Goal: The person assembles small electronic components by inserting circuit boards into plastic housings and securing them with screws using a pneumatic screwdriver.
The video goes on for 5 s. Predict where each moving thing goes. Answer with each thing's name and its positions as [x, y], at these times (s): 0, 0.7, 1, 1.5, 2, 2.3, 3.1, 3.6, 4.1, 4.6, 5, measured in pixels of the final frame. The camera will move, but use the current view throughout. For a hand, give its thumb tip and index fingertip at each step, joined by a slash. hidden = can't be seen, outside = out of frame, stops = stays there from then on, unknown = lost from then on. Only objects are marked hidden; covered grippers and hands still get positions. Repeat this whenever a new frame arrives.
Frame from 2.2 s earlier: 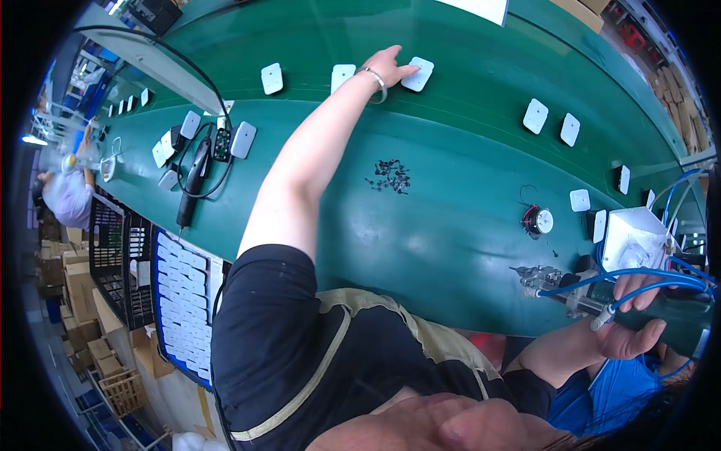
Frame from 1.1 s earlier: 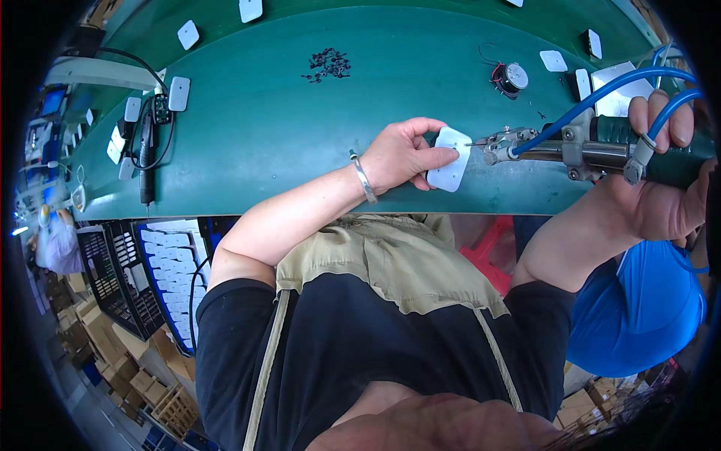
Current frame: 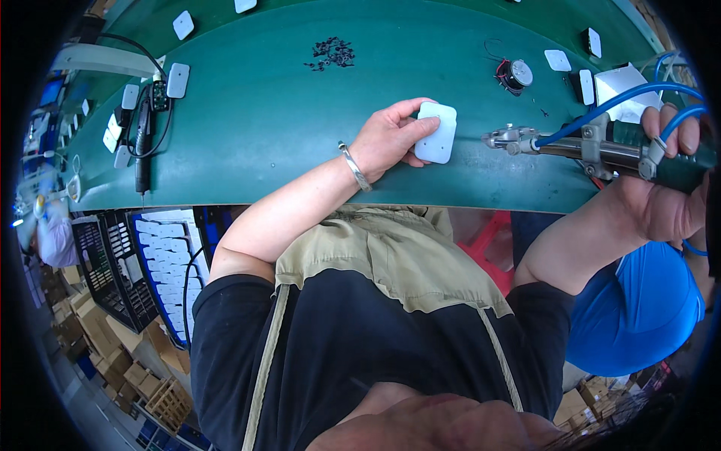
pneumatic screwdriver with blue hoses: [620, 156] [604, 166] [588, 156] [602, 159] [597, 161] [588, 149] [642, 163] [621, 122] [610, 140] [607, 154] [609, 157]
black housing with white cover: [435, 133] [457, 136] [457, 138] [456, 134] [461, 138] [458, 128] [361, 19] outside stops
black housing with white cover: outside outside outside outside outside outside outside outside [453, 130] [470, 160] [473, 161]
left hand: [442, 123]/[444, 109] [457, 128]/[463, 113] [451, 128]/[453, 111] [456, 129]/[452, 114] [462, 131]/[459, 117] [457, 124]/[456, 106] outside outside [462, 135]/[461, 121] [478, 156]/[478, 141] [478, 156]/[482, 142]

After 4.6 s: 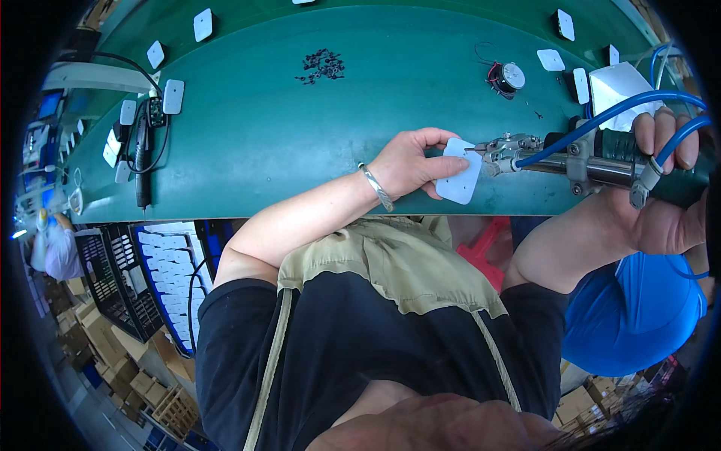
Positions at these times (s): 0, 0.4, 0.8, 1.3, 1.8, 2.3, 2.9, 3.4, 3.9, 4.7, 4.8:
pneumatic screwdriver with blue hoses: [597, 161] [598, 165] [600, 165] [599, 171] [602, 172] [601, 174] [606, 174] [595, 166] [592, 161] [604, 171] [602, 174]
black housing with white cover: [458, 171] [461, 172] [442, 157] [415, 126] [415, 126] [415, 126] [415, 126] [427, 150] [443, 169] [413, 157] [411, 157]
left hand: [469, 165]/[470, 148] [470, 164]/[474, 149] [454, 159]/[454, 137] [441, 163]/[440, 129] [456, 171]/[457, 158] [461, 166]/[465, 158] [465, 167]/[469, 154] [435, 154]/[433, 121] [462, 168]/[458, 147] [429, 154]/[431, 134] [424, 150]/[427, 135]

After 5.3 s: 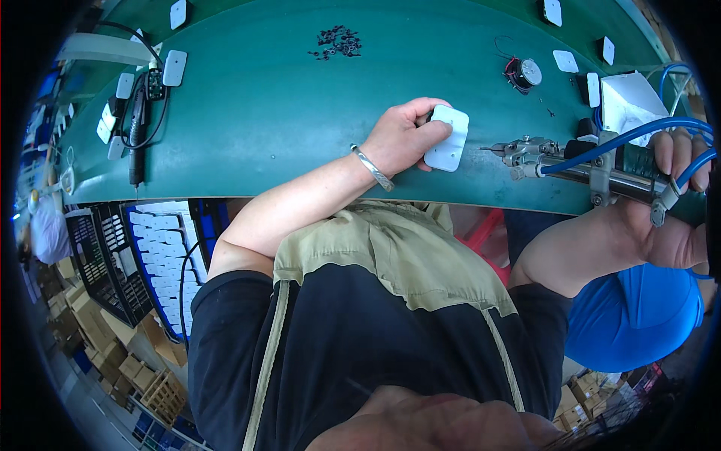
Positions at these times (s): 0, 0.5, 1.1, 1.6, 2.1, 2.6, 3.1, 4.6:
pneumatic screwdriver with blue hoses: [618, 174] [615, 178] [623, 183] [623, 189] [622, 195] [622, 201] [616, 212] [630, 150]
black housing with white cover: [446, 139] [459, 136] [425, 123] [463, 139] [464, 138] [424, 102] [400, 108] outside
left hand: [456, 127]/[460, 114] [467, 126]/[472, 116] [434, 112]/[434, 95] [463, 129]/[467, 116] [467, 129]/[470, 117] [432, 101]/[436, 78] [410, 104]/[420, 74] outside

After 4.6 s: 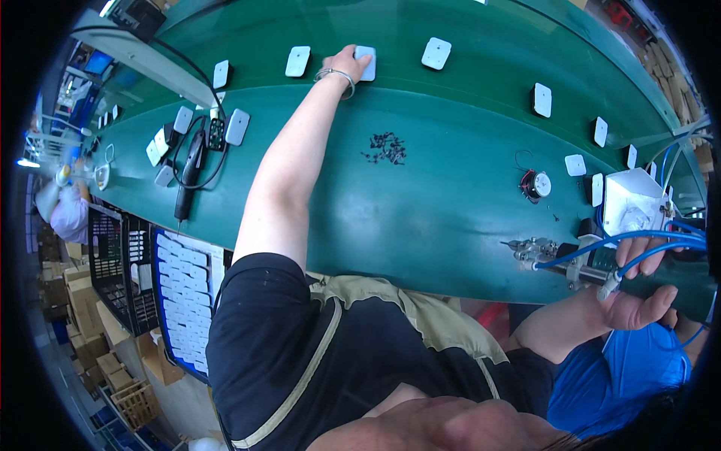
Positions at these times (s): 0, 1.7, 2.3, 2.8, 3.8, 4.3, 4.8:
pneumatic screwdriver with blue hoses: [603, 268] [588, 270] [589, 259] [592, 285] [585, 287] [581, 288] [589, 281]
black housing with white cover: [364, 63] [293, 64] stops
black housing with white cover: [436, 53] [474, 259] [464, 245] [470, 245] [456, 233] [478, 246] [478, 244]
left hand: [378, 54]/[363, 42] [487, 253]/[490, 237] [475, 241]/[479, 227] [470, 238]/[476, 221] [455, 227]/[454, 208] [477, 239]/[483, 222] [478, 236]/[482, 219]
right hand: [673, 301]/[681, 241] [707, 284]/[709, 240] [713, 249]/[706, 215] [694, 306]/[696, 260] unknown

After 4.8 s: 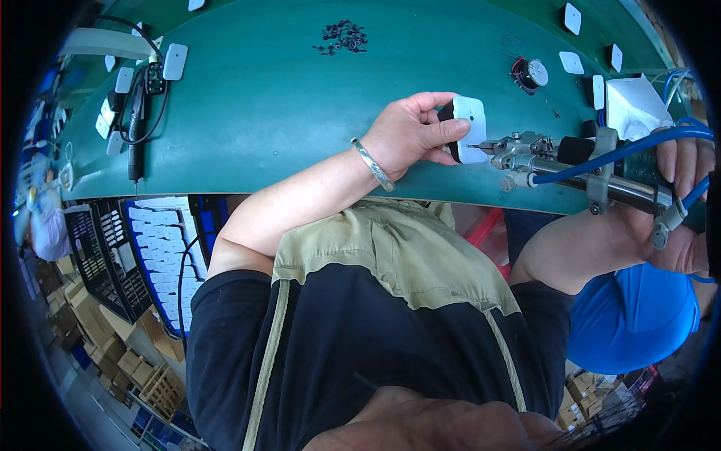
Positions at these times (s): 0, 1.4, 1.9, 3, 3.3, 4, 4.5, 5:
pneumatic screwdriver with blue hoses: [617, 178] [652, 190] [641, 173] [637, 183] [650, 183] [656, 169] [638, 163] [623, 165]
black housing with white cover: [470, 130] outside stops
black housing with white cover: outside outside outside [226, 45] stops
black housing with white cover: [572, 19] [572, 19] [572, 19] [572, 19] [572, 19] [561, 9] [485, 58] [464, 151]
left hand: [468, 122]/[470, 106] outside outside [256, 55]/[228, 41] [288, 20]/outside [563, 20]/[556, 4] [486, 62]/[484, 40] [468, 151]/[471, 127]

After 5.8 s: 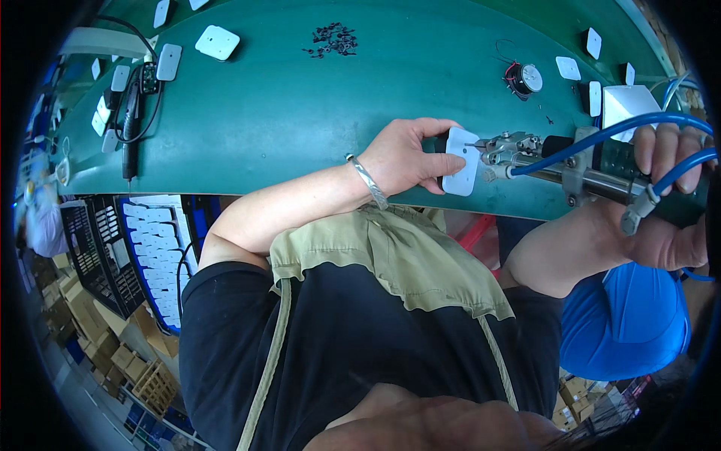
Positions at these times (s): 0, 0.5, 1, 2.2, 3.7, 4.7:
pneumatic screwdriver with blue hoses: [597, 173] [606, 186] [607, 196] [639, 189] [597, 217] hidden
black housing with white cover: [460, 161] [415, 144] [437, 141] [420, 128] [391, 86] [194, 20]
left hand: [467, 168]/[471, 137] [426, 134]/[428, 111] [437, 131]/[443, 114] [424, 116]/[428, 98] [405, 71]/[406, 58] [271, 8]/[258, 6]

